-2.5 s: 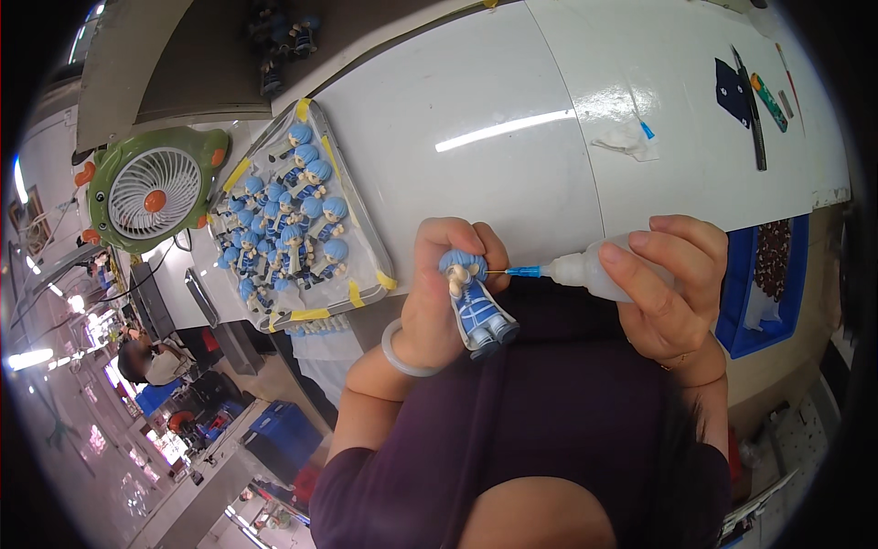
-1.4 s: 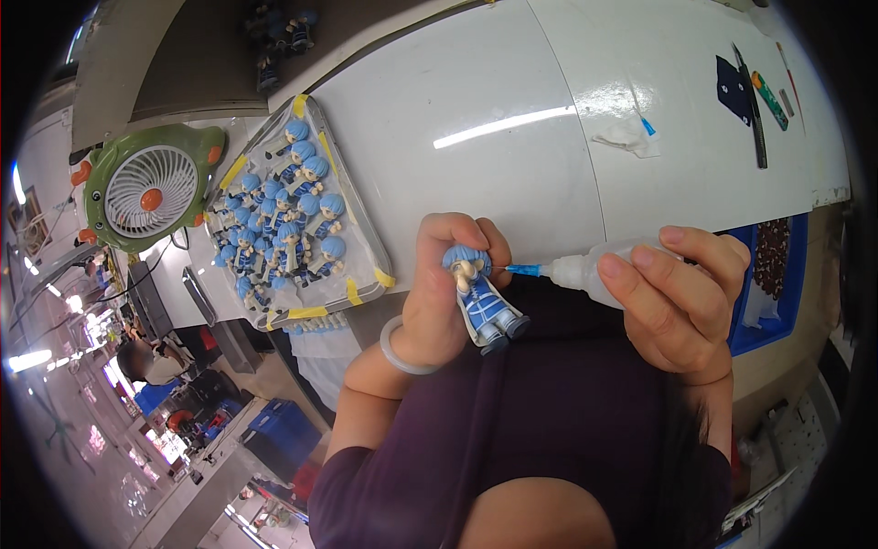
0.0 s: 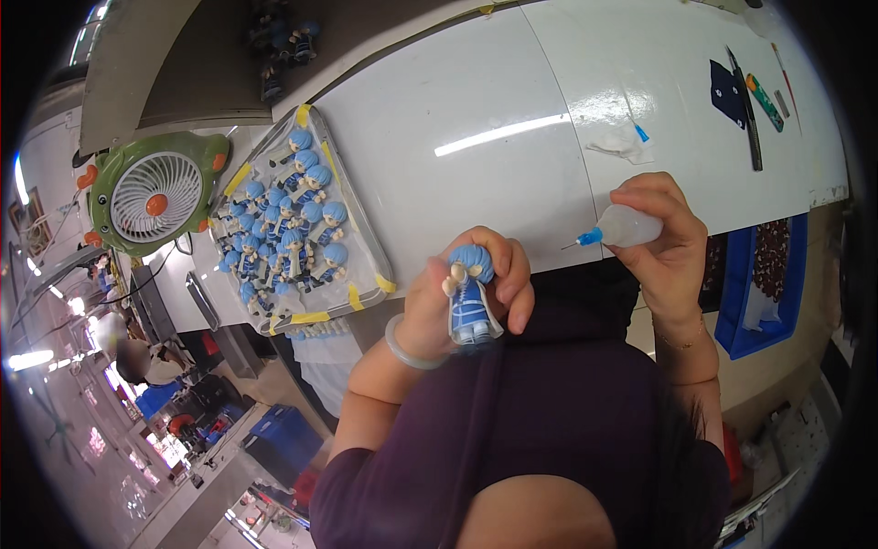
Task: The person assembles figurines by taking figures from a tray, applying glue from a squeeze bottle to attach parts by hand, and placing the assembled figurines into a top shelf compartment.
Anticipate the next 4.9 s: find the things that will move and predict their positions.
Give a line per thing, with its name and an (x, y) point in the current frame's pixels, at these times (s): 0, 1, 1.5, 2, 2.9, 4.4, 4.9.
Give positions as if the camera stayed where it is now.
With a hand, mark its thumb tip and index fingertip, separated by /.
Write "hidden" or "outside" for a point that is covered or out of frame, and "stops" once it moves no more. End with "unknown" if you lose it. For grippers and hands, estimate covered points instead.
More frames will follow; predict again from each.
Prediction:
glue squeeze bottle with blue nozzle: (627, 225) (612, 226) (612, 227) (612, 228) (623, 262) (621, 274) (638, 244)
blue-haired caped figurine: (471, 296) (489, 313) (504, 299) (512, 310) (500, 320) (500, 318) (492, 314)
left hand: (424, 262)/(502, 268) (472, 297)/(510, 252) (495, 279)/(527, 258) (503, 304)/(507, 272) (485, 311)/(497, 266) (486, 308)/(498, 264) (481, 298)/(494, 258)
right hand: (607, 247)/(613, 200) (592, 258)/(590, 210) unknown

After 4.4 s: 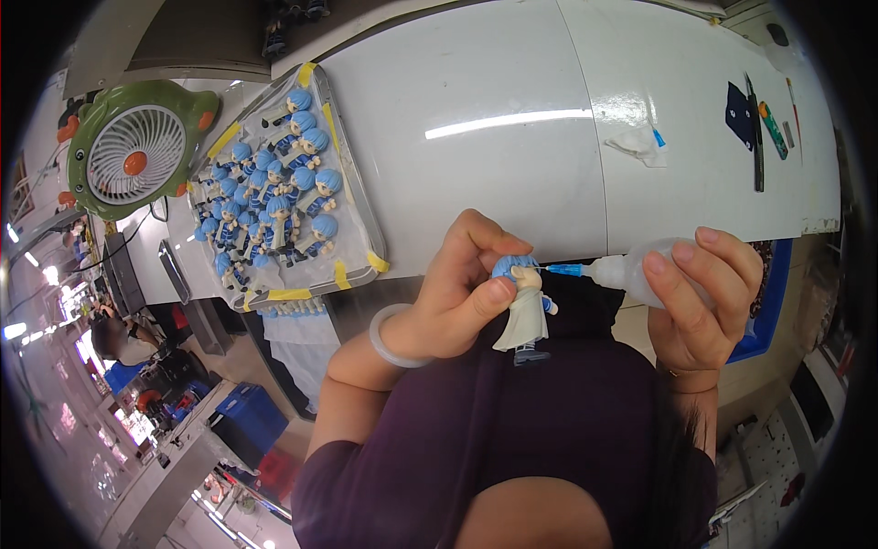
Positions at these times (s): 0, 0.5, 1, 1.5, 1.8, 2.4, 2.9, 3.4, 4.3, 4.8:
glue squeeze bottle with blue nozzle: (645, 273) (659, 246) (688, 108) (694, 120) (693, 116) (695, 111) (710, 138) (600, 278) (633, 297) (639, 270)
blue-haired caped figurine: (523, 307) (515, 303) (502, 288) (245, 241) hidden hidden hidden (246, 235) stops
blue-haired caped figurine: hidden hidden hidden hidden hidden hidden (466, 148) (524, 274) (534, 289) (517, 337)
left hand: (509, 297)/(514, 250) (500, 285)/(512, 244) (483, 269)/(497, 239) (237, 235)/(222, 221) (225, 180)/(211, 160) outside (424, 94)/(459, 102) (517, 265)/(530, 227) (511, 293)/(522, 237) (489, 330)/(525, 293)
right hand: (641, 280)/(643, 266) (662, 241)/(665, 214) (673, 116)/(682, 92) (682, 126)/(691, 105) (679, 122)/(690, 102) (675, 121)/(693, 100) (683, 143)/(696, 118) (554, 314)/(572, 258) (568, 334)/(599, 285) (611, 302)/(617, 248)

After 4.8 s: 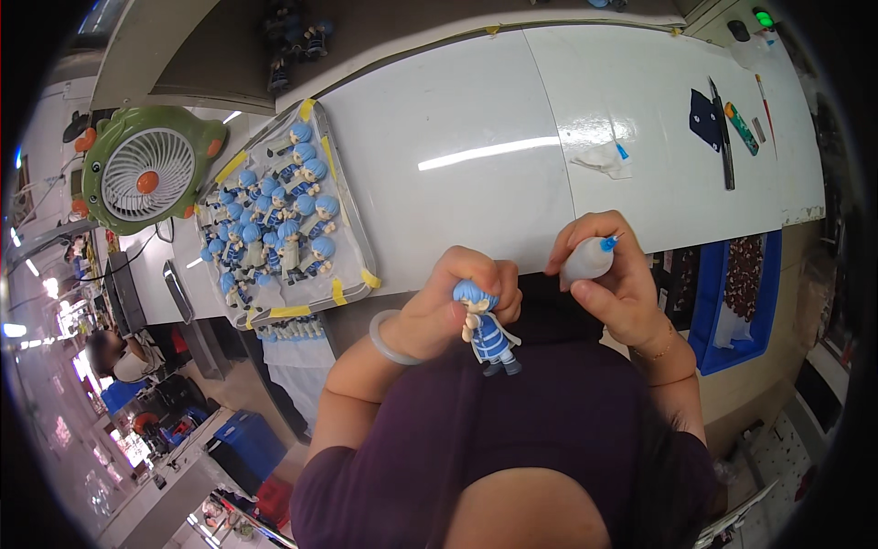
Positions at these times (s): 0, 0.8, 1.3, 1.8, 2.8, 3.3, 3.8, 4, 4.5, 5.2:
glue squeeze bottle with blue nozzle: (587, 261) (608, 283) (605, 289) (608, 293) (652, 128) stops
blue-haired caped figurine: (484, 327) (497, 324) (498, 324) (497, 324) (465, 329) (490, 342) (496, 345) (497, 347) (513, 342) (513, 330)
left hand: (458, 319)/(491, 290) (483, 340)/(496, 281) (484, 339)/(496, 279) (483, 339)/(494, 279) (433, 300)/(482, 294) (477, 311)/(510, 302) (499, 317)/(526, 265) (498, 325)/(529, 278) (493, 351)/(519, 296) (509, 345)/(517, 295)
right hand: (573, 296)/(576, 249) (628, 275)/(614, 262) (615, 287)/(610, 278) (609, 302)/(609, 286) (637, 130)/(655, 113) (521, 315)/(493, 280) (525, 323)/(507, 298) (522, 330)/(507, 304) (536, 323)/(515, 291) (654, 134)/(676, 105)

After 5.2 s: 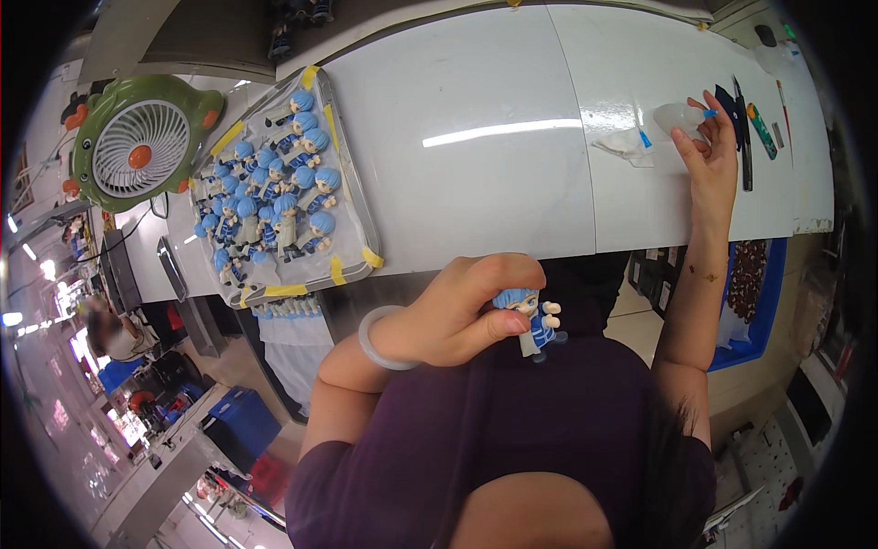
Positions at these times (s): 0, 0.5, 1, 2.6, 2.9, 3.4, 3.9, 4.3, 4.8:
glue squeeze bottle with blue nozzle: (678, 118) (678, 136) (628, 191) (614, 215) (616, 253) (620, 280) (618, 289) stops
blue-haired caped figurine: (531, 323) (508, 337) (500, 342) (512, 342) (520, 348) (526, 347) stops
left hand: (527, 339)/(537, 284) (476, 394)/(521, 284) (509, 362)/(531, 309) (487, 349)/(520, 291) (496, 360)/(513, 298) (500, 365)/(515, 296) (499, 385)/(509, 299) (504, 373)/(514, 299) (497, 391)/(508, 298)
right hand: (679, 127)/(702, 100) (673, 140)/(675, 116) (623, 209)/(617, 171) (602, 235)/(600, 197) (615, 257)/(611, 222) (635, 272)/(625, 261) (615, 294)/(620, 280) (613, 294)/(616, 280) unknown

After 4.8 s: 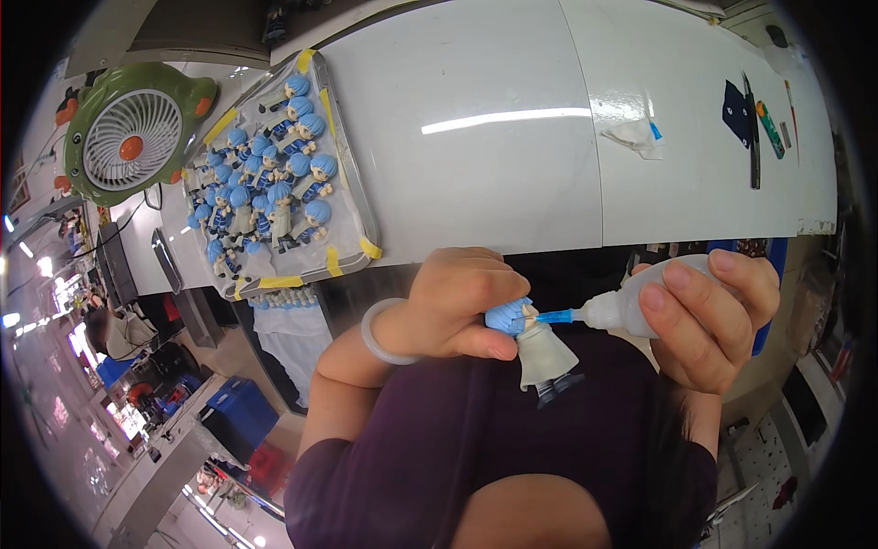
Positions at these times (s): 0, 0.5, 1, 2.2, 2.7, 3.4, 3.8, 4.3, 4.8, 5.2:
glue squeeze bottle with blue nozzle: (644, 294) (647, 297) (662, 221) (625, 285) (655, 208) (714, 128) (715, 130) (716, 131) (709, 128) (706, 131)
blue-haired caped figurine: (536, 349) (538, 347) (536, 301) (546, 267) (534, 257) (489, 299) (512, 285) (510, 249) hidden hidden
left hand: (504, 393)/(514, 293) (507, 389)/(514, 292) (515, 323)/(511, 241) (515, 259)/(525, 215) (492, 229)/(516, 216) (464, 249)/(531, 257) (477, 231)/(521, 226) (463, 212)/(506, 193) (246, 179)/(234, 151) outside

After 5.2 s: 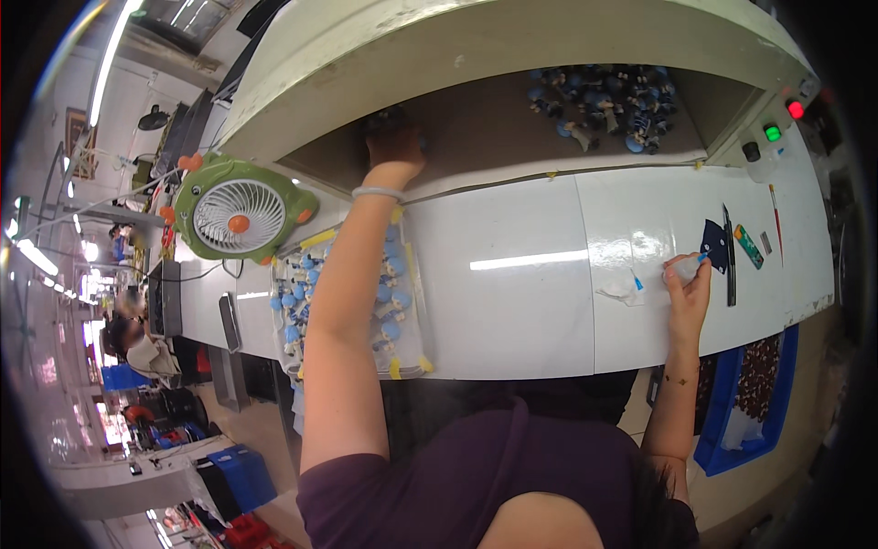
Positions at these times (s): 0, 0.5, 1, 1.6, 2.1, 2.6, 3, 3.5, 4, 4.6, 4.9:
glue squeeze bottle with blue nozzle: (683, 269) (689, 266) (688, 266) (690, 268) (691, 270) (594, 372) (591, 380) (592, 388) (590, 387) (590, 394) (592, 395)
blue-haired caped figurine: hidden (498, 335) (529, 387) (520, 399) (518, 409) (488, 397) (484, 408) (488, 407) (493, 401) stops
left hand: (412, 139)/(410, 123) (507, 362)/(525, 316) (537, 408)/(547, 357) (533, 429)/(523, 370) (503, 394)/(527, 380) (472, 364)/(514, 379) (470, 384)/(506, 392) (478, 385)/(507, 385) (473, 373)/(512, 377) (480, 368)/(515, 371) (483, 369)/(517, 370)

